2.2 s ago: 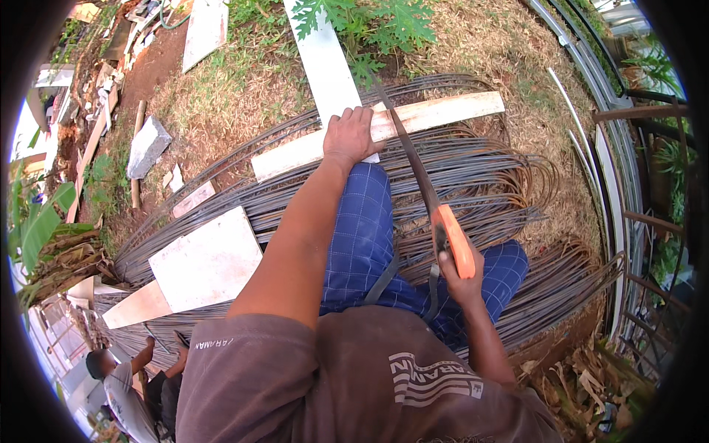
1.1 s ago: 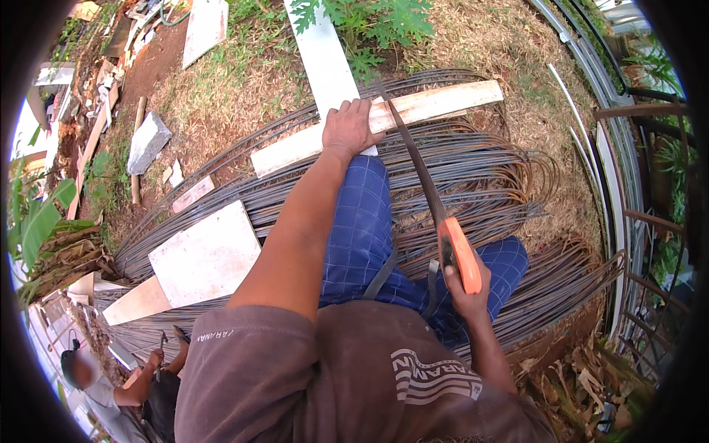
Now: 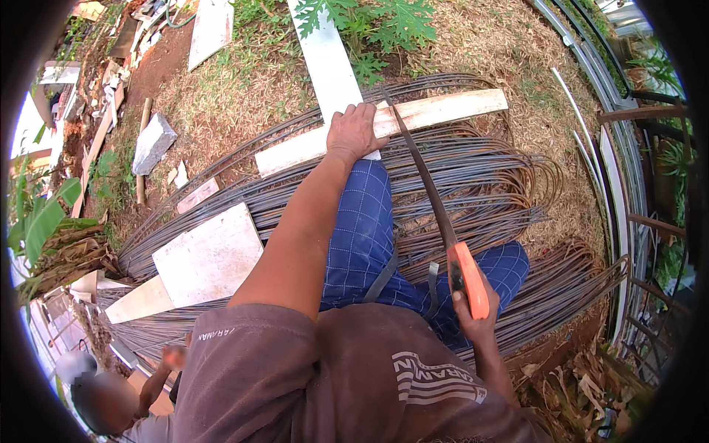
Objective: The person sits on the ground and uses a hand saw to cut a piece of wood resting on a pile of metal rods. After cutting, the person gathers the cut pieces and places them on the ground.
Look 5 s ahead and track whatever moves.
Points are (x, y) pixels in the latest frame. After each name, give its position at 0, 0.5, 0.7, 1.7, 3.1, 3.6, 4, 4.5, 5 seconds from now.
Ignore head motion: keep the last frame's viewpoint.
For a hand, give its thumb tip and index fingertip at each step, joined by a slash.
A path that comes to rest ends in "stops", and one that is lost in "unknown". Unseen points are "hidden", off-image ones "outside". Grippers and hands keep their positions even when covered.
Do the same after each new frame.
hand saw with orange handle: (449, 235) (453, 255) (408, 104) (441, 213) (411, 130) (406, 104) (420, 141) (420, 183) (396, 106)
right hand: (453, 278)/(461, 243) (458, 304)/(467, 266) (412, 144)/(418, 125) (447, 265)/(454, 231) (421, 190)/(429, 157) (412, 158)/(419, 133) (422, 199)/(431, 172) (428, 248)/(439, 212) (406, 158)/(415, 130)

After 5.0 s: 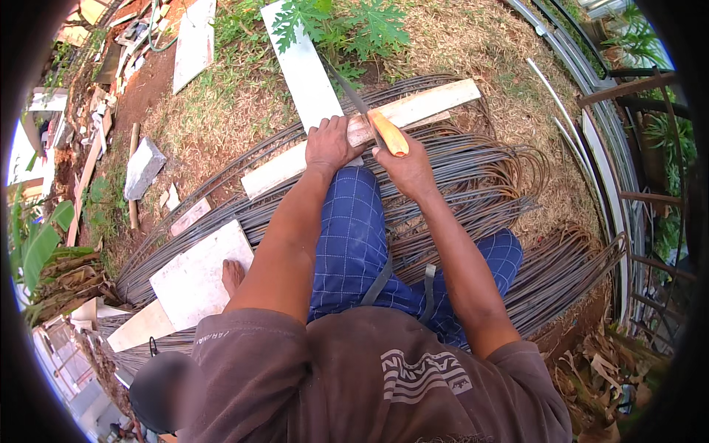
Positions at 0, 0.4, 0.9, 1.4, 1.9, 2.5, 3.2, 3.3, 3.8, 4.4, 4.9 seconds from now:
hand saw with orange handle: (368, 113) (428, 237) (429, 247) (392, 165) (372, 116) (365, 114) (374, 133) (379, 133) (439, 255) (378, 140) (382, 146)
right hand: (383, 161)/(389, 134) (438, 284)/(441, 243) (436, 297)/(442, 256) (408, 222)/(414, 184) (386, 167)/(391, 138) (378, 164)/(384, 132) (385, 174)/(392, 142) (385, 177)/(394, 145) (450, 307)/(458, 266) (386, 191)/(394, 155) (389, 195)/(400, 159)

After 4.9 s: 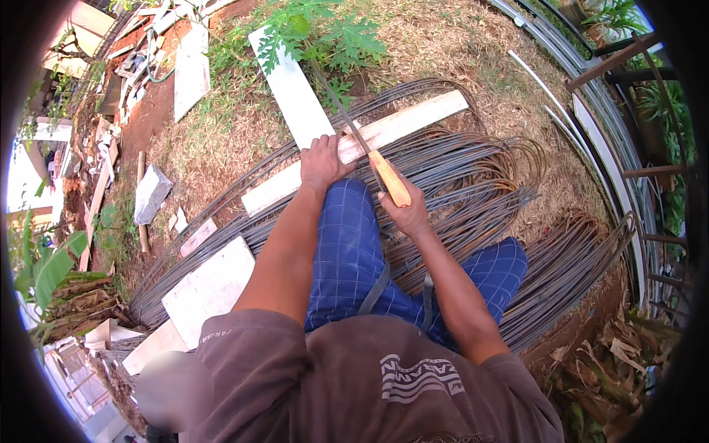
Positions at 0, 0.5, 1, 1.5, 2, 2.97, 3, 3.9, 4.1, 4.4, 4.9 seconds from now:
hand saw with orange handle: (369, 151) (378, 165) (405, 213) (353, 128) (363, 150) (431, 254) (439, 265) (362, 146) (361, 152) (357, 138) (365, 156)
right hand: (380, 197)/(387, 162) (399, 213)/(399, 177) (422, 271)/(427, 230) (366, 173)/(370, 140) (375, 193)/(382, 161) (438, 290)/(440, 250) (451, 308)/(452, 267) (397, 190)/(402, 190) (402, 197)/(407, 196) (394, 180)/(398, 179) (395, 190)/(398, 186)

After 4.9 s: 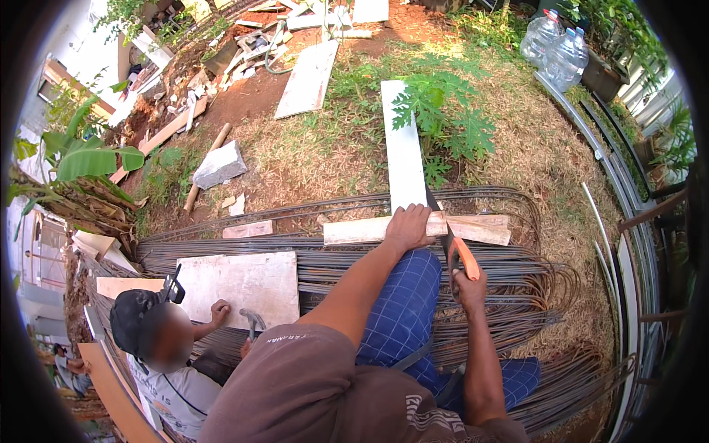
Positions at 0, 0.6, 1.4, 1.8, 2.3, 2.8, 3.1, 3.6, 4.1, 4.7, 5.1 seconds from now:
hand saw with orange handle: (450, 236) (514, 270) (505, 264) (505, 264) (505, 264) (505, 264) (505, 264) (550, 264) (644, 258) (685, 243) hidden
short wooden plank: (383, 228) (387, 232) (382, 234) (385, 232) (382, 225) (388, 224) (383, 225) (410, 217) (473, 368) outside (112, 356)
pair of short wooden pieces: (481, 229) (481, 229) (473, 228) (483, 201) (541, 268) (481, 289) (454, 286) (521, 280) hidden hidden hidden
left hand: (433, 239)/(426, 212) (434, 241)/(428, 212) (435, 242)/(428, 212) (436, 241)/(430, 213) (429, 238)/(430, 201) (414, 235)/(411, 192) (410, 236)/(411, 194) (434, 220)/(426, 177) (481, 228)/(525, 252) (191, 183)/(486, 282) (126, 59)/outside
right hand: (457, 274)/(460, 272) (473, 305)/(495, 284) (467, 247)/(469, 216) (487, 221)/(502, 193) (554, 266)/(540, 254) (474, 273)/(479, 272) (441, 278)/(459, 274) (501, 269)/(502, 257) (583, 369)/(586, 298) unknown

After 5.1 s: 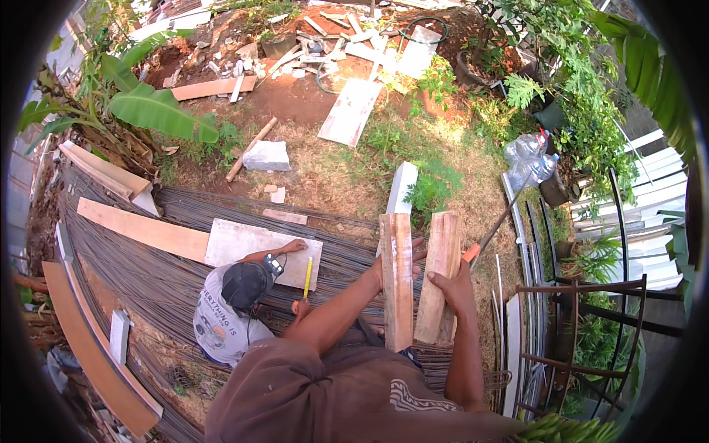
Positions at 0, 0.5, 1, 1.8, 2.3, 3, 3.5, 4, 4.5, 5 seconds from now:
hand saw with orange handle: (483, 243) (467, 236) (502, 283) (462, 212) (390, 81) (328, 44) (330, 28) (340, 29) (336, 67) (332, 82)
short wooden plank: (397, 281) (394, 278) (342, 267) (370, 230) (327, 179) (303, 99) (298, 60) (312, 50) (308, 81) (309, 91)
pair of short wooden pieces: (439, 278) (436, 278) (453, 337) (421, 249) (358, 146) (322, 93) (313, 63) (320, 54) (315, 84) (323, 95)
left hand: (400, 236)/(422, 240) (411, 247)/(421, 259) (352, 229)/(371, 234) (356, 199)/(371, 203) (311, 155)/(315, 157) (301, 73)/(299, 85) (307, 38)/(294, 48) (318, 30)/(311, 40) (314, 59)/(312, 68) (313, 46)/(314, 45)
right hand: (431, 275)/(446, 257) (430, 280)/(447, 257) (458, 332)/(468, 319) (412, 247)/(436, 229) (363, 151)/(382, 112) (314, 72)/(327, 59) (307, 38)/(325, 36) (315, 27)/(333, 31) (311, 60)/(326, 65) (321, 77)/(327, 76)

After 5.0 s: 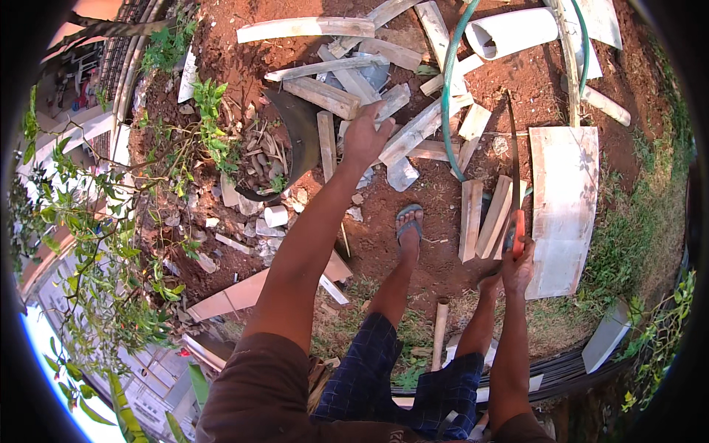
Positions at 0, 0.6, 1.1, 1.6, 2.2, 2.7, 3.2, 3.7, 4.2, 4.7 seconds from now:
hand saw with orange handle: (517, 199) (519, 194) (514, 197) (519, 277) (545, 339) (539, 344) (557, 356) (543, 396) (490, 429) (493, 421)
longer wooden plank with nails: (306, 28) (303, 44) (305, 77) (368, 212) (482, 234) (499, 218) (511, 233) (598, 280) hidden (433, 329)
left hand: (391, 124)/(382, 103) (285, 42)/(286, 35) (305, 89)/(303, 69) (383, 220)/(366, 191) (487, 234)/(480, 221) (501, 214)/(492, 202) (513, 226)/(503, 210) (568, 299)/(589, 260) unknown
right hand: (510, 251)/(522, 237) (524, 248)/(535, 231) (513, 244)/(517, 232) (538, 342)/(537, 320) (546, 385)/(540, 377) (542, 388)/(542, 373) (552, 396)/(547, 389) (532, 423)/(529, 418) (496, 434)/(493, 432) (508, 431)/(505, 428)

